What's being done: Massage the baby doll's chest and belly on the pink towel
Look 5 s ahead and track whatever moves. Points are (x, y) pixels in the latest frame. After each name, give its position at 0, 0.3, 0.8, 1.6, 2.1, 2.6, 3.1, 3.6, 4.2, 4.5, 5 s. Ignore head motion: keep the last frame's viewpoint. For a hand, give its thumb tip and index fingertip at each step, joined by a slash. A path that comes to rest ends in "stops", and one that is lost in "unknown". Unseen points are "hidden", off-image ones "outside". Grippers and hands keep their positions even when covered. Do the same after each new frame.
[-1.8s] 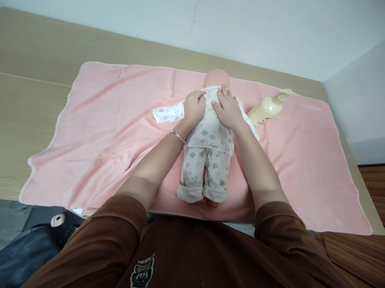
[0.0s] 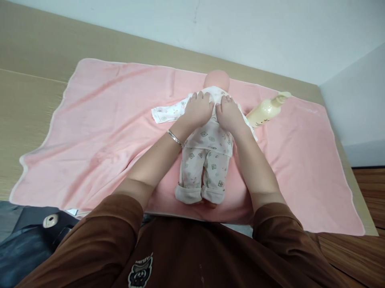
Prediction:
left hand: (213, 103)/(213, 98) (210, 109)/(214, 108) (206, 97)/(210, 99) (208, 100)/(209, 102) (209, 102)/(210, 92) (209, 102)/(211, 94) (209, 101)/(211, 93) (211, 104)/(208, 98) (211, 102)/(209, 102) (211, 105)/(213, 106) (211, 102)/(210, 101)
right hand: (217, 105)/(219, 99) (218, 103)/(222, 95) (217, 105)/(220, 95) (217, 104)/(216, 95) (214, 108)/(218, 96) (220, 101)/(220, 93) (218, 101)/(221, 91) (219, 102)/(222, 93) (217, 105)/(217, 100) (216, 101)/(220, 95) (217, 104)/(216, 102)

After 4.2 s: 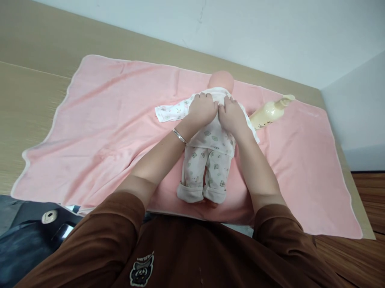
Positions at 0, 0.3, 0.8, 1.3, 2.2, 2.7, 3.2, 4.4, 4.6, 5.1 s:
left hand: (215, 103)/(213, 103) (215, 106)/(217, 107) (215, 103)/(213, 102) (211, 103)/(214, 105) (212, 103)/(213, 94) (212, 103)/(214, 95) (214, 104)/(214, 101) (214, 107)/(214, 107) (216, 101)/(216, 101) (219, 107)/(216, 102)
right hand: (221, 105)/(221, 101) (220, 102)/(224, 96) (221, 105)/(220, 103) (218, 107)/(224, 96) (220, 103)/(224, 93) (219, 103)/(223, 94) (218, 102)/(223, 91) (221, 102)/(224, 94) (218, 105)/(220, 98) (224, 99)/(223, 101)

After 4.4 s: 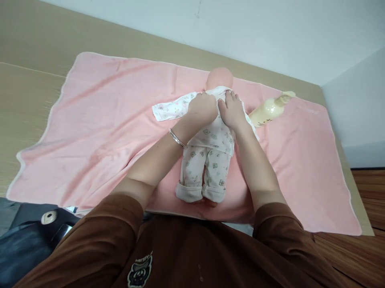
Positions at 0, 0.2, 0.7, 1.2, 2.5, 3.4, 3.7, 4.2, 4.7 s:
left hand: (213, 105)/(213, 105) (215, 99)/(215, 98) (218, 105)/(215, 100) (213, 97)/(209, 97) (211, 96)/(213, 93) (210, 96)/(212, 91) (210, 96)/(212, 92) (212, 96)/(212, 91) (212, 95)/(212, 96)
right hand: (219, 100)/(223, 92) (216, 103)/(219, 96) (222, 96)/(222, 99) (219, 103)/(221, 101) (220, 99)/(222, 96) (220, 99)/(223, 95) (220, 99)/(223, 95) (219, 98)/(223, 93) (217, 101)/(220, 99)

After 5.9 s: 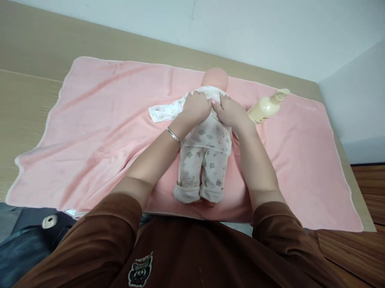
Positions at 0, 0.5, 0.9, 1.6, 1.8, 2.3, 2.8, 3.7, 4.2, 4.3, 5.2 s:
left hand: (208, 101)/(206, 103) (205, 95)/(206, 97) (205, 110)/(207, 108) (205, 93)/(205, 98) (208, 102)/(209, 97) (205, 97)/(207, 99) (205, 95)/(209, 98) (205, 95)/(208, 93) (205, 95)/(208, 97) (205, 95)/(208, 98) (204, 101)/(207, 106)
right hand: (213, 98)/(216, 101) (210, 107)/(215, 96) (216, 97)/(222, 96) (210, 108)/(213, 97) (217, 98)/(222, 93) (209, 109)/(212, 98) (208, 109)/(214, 96) (211, 101)/(217, 89) (212, 100)/(216, 89) (212, 101)/(216, 89) (210, 110)/(215, 95)

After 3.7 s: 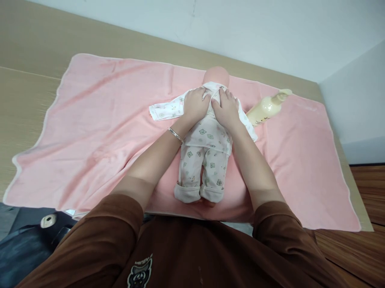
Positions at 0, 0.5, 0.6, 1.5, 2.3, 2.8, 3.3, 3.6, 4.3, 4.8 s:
left hand: (206, 94)/(209, 93) (206, 95)/(209, 96) (206, 95)/(208, 97) (205, 100)/(208, 106) (210, 99)/(211, 106) (209, 104)/(211, 107) (206, 99)/(208, 103) (208, 100)/(207, 102) (209, 97)/(214, 93) (205, 97)/(210, 92)
right hand: (212, 100)/(218, 89) (212, 100)/(217, 88) (213, 101)/(217, 88) (211, 110)/(216, 95) (215, 107)/(218, 94) (217, 104)/(215, 93) (211, 109)/(214, 94) (218, 102)/(214, 100) (215, 106)/(216, 93) (218, 98)/(217, 85)

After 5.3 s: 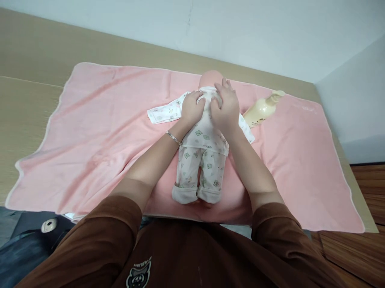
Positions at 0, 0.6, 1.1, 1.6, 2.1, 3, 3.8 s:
left hand: (201, 100)/(207, 95) (201, 99)/(207, 95) (201, 98)/(208, 95) (209, 95)/(215, 95) (250, 79)/(252, 85) (184, 42)/(213, 45) (210, 59)/(223, 55)
right hand: (212, 99)/(209, 85) (206, 109)/(204, 95) (206, 108)/(201, 93) (208, 100)/(199, 91) (296, 71)/(291, 57) (262, 86)/(254, 95) (263, 67)/(260, 56)

